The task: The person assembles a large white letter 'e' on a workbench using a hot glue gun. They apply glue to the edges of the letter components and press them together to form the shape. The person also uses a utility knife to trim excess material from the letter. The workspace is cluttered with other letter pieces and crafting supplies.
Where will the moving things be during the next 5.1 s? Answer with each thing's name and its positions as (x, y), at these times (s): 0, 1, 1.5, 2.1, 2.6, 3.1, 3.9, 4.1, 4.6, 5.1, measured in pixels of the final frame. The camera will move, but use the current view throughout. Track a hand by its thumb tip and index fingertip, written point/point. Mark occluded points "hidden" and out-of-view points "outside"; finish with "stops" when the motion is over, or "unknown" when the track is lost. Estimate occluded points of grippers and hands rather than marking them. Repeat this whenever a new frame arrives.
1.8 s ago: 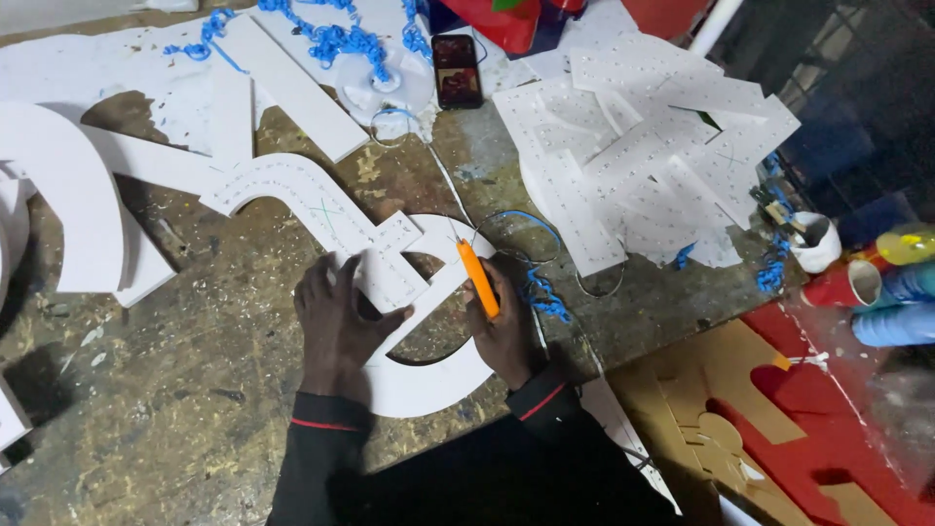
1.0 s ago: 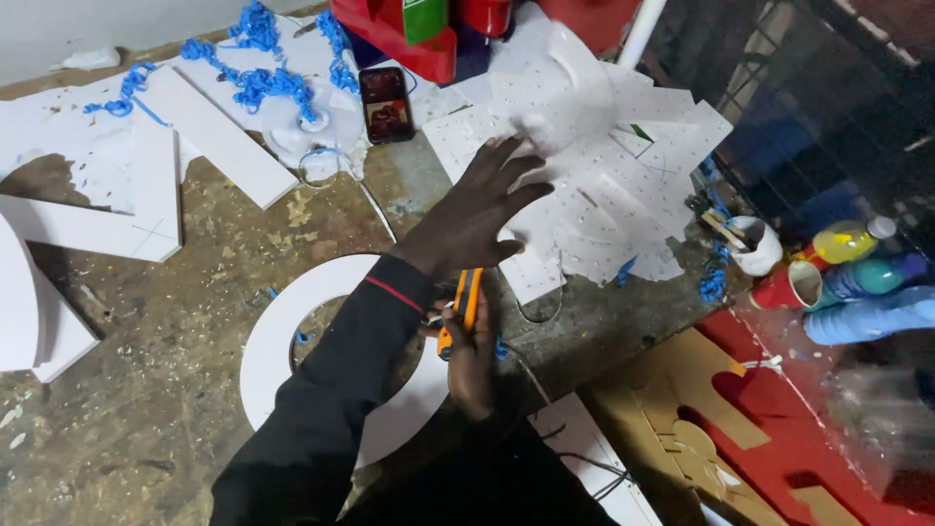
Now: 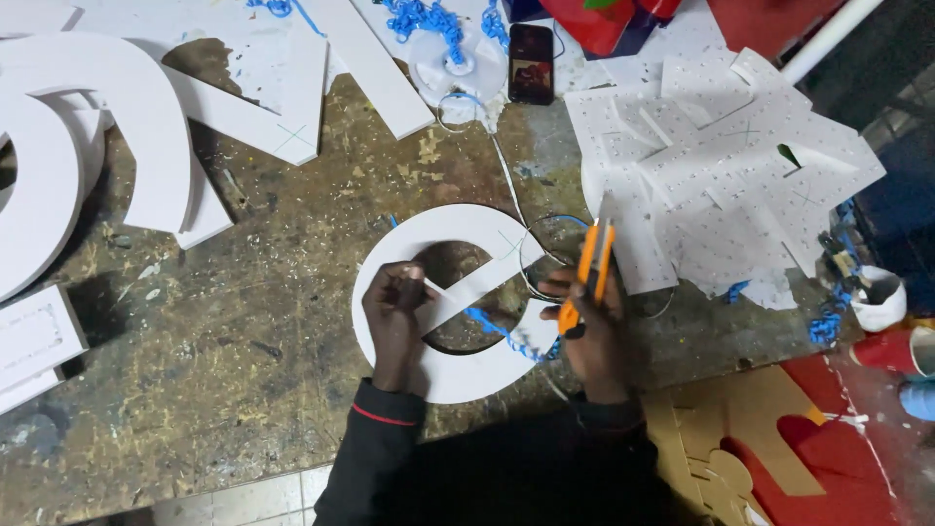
white foam letter e: (459, 300) (459, 300) (459, 300) (459, 300) (455, 304) (450, 298) (386, 264) stops
orange utility knife: (587, 275) (553, 181) stops
white LED strip: (438, 291) (471, 280) (449, 252) (489, 288) (540, 291) (566, 293) (519, 311) (495, 321) (512, 312) (478, 327)
blue tape backing: (514, 339) (503, 304) (620, 284) (640, 291) stops
left hand: (420, 269)/(423, 271) (450, 269)/(463, 277) (255, 252)/(277, 248) (472, 286)/(476, 259) (453, 346)/(403, 297) (506, 392)/(514, 341) (420, 356)/(401, 309) (401, 349)/(345, 307) (479, 362)/(451, 307) (372, 281)/(328, 244)
right hand: (571, 285)/(579, 257) (475, 290)/(467, 272) (643, 265)/(635, 257) (482, 298)/(473, 268) (547, 297)/(537, 291) (589, 282)/(577, 280) (525, 318)/(508, 322) (505, 326)/(490, 323) (519, 322)/(503, 323) (487, 337)/(469, 320)

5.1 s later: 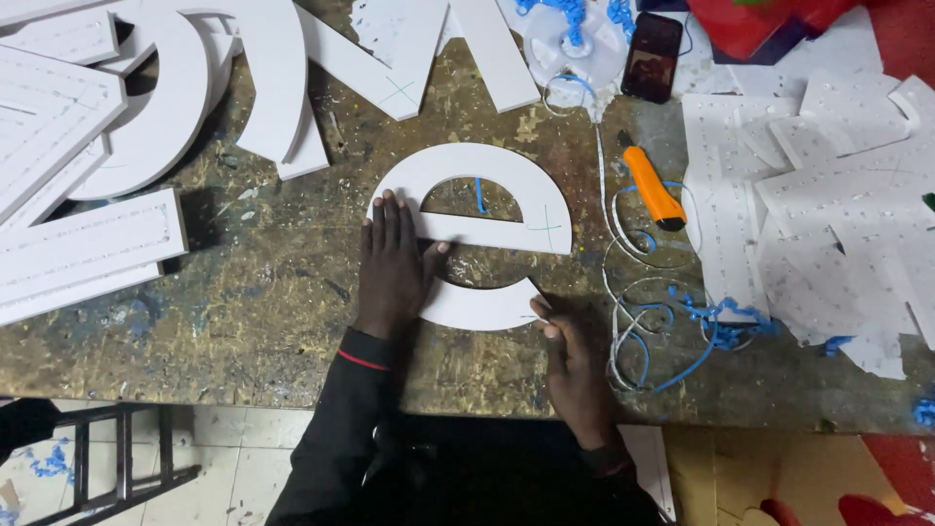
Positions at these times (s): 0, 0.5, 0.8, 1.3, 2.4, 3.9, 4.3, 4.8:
white foam letter e: (469, 231) (470, 232) (466, 235) (481, 230) (470, 230) (491, 283) stops
white LED strip: (544, 319) (558, 313) (562, 315) (576, 313) (519, 311) (520, 250) (585, 229) (564, 230)
left hand: (447, 251)/(412, 205) (542, 265)/(558, 229) (526, 187)/(496, 141) (562, 284)/(585, 278) (511, 313)/(519, 306) (431, 286)/(387, 244) (553, 267)/(533, 215) (404, 235)/(363, 200)
right hand: (553, 331)/(537, 310) (571, 324)/(550, 310) (573, 325)/(551, 306) (584, 325)/(559, 323) (545, 328)/(535, 328) (526, 259)/(518, 260) (579, 240)/(571, 239) (566, 240)/(558, 241)

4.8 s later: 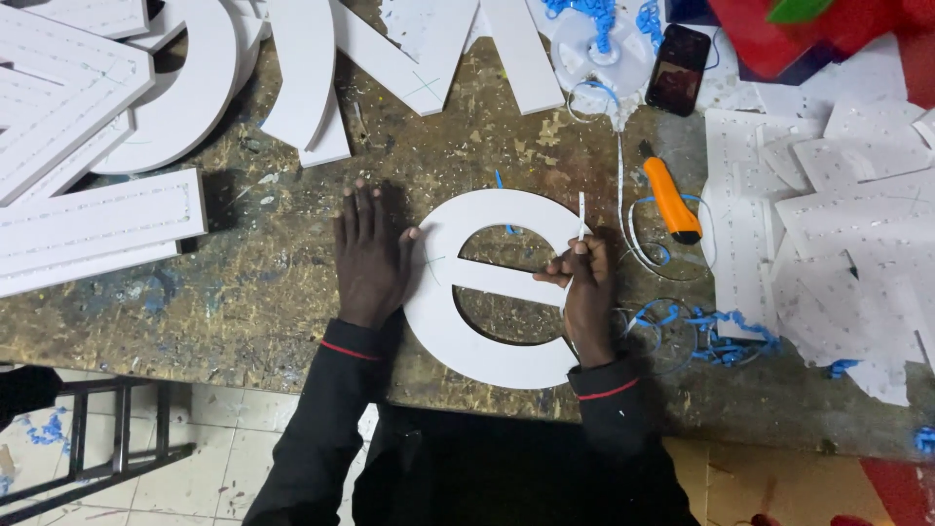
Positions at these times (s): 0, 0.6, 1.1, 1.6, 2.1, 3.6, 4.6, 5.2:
white LED strip: (581, 234) (597, 237) (486, 263) (474, 262) (468, 261) (484, 264) (486, 269) (500, 270)
left hand: (423, 228)/(385, 190) (525, 227)/(506, 186) (433, 244)/(446, 234) (424, 242)/(429, 233) (436, 245)/(430, 230) (445, 260)/(446, 252) (447, 258)/(450, 256) (506, 313)/(493, 266)
right hand: (583, 244)/(574, 244) (588, 247)/(587, 245) (496, 269)/(499, 282) (485, 271)/(491, 279) (480, 266)/(486, 275) (499, 266)/(516, 279) stops

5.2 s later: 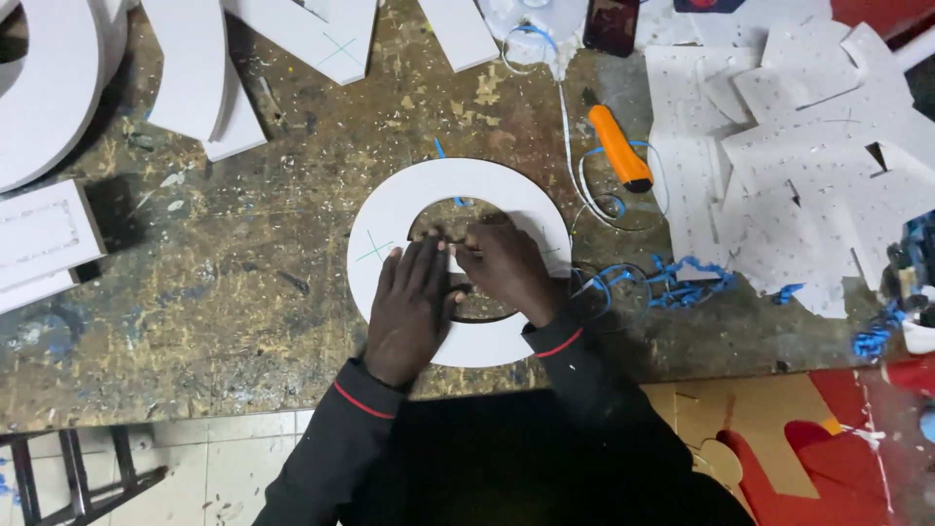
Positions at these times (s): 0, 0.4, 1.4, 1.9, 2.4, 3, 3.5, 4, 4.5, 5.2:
white foam letter e: (460, 260) (425, 253) (420, 252) (419, 242) (418, 242) (415, 240) (415, 240) (415, 240) (415, 240) (453, 212)
white LED strip: (453, 248) (469, 245) (493, 250) (497, 252) (494, 287) (497, 275) (494, 270) (495, 266) (494, 265) (505, 263)
left hand: (466, 294)/(446, 246) (421, 285)/(403, 239) (511, 293)/(485, 246) (508, 302)/(502, 248) (480, 288)/(486, 278) (486, 289)/(486, 281) (481, 281)/(489, 278) (477, 293)/(483, 287) (474, 303)/(482, 292) (486, 319)/(490, 263)
right hand: (456, 250)/(469, 255) (513, 251)/(520, 260) (511, 255)/(518, 262) (514, 256)/(517, 257) (507, 298)/(505, 289) (503, 272)/(501, 268) (497, 276)/(495, 270) (493, 269)/(490, 261) (495, 265)/(492, 255) (504, 271)/(498, 263)

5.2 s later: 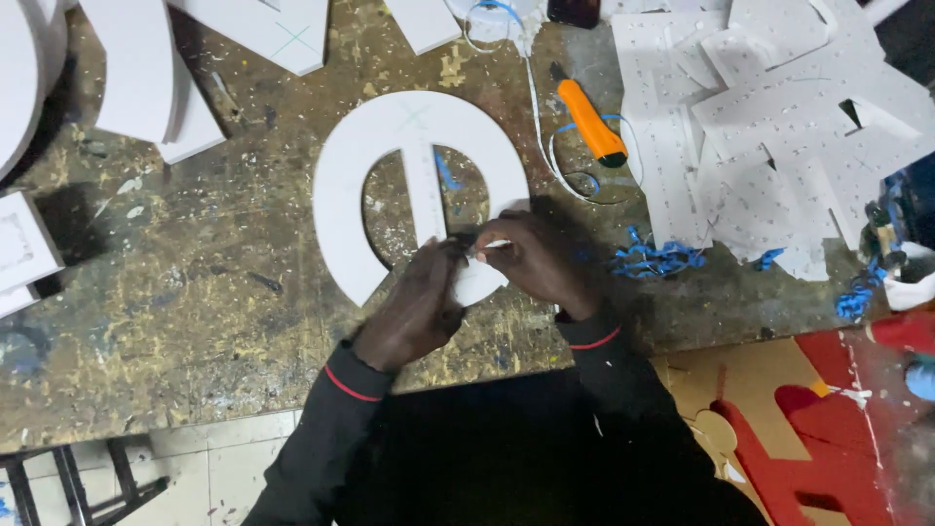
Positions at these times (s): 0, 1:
white LED strip: (482, 248) (434, 270)
left hand: (466, 306)/(466, 249) (414, 272)/(420, 269)
right hand: (482, 257)/(475, 249) (463, 279)/(446, 271)

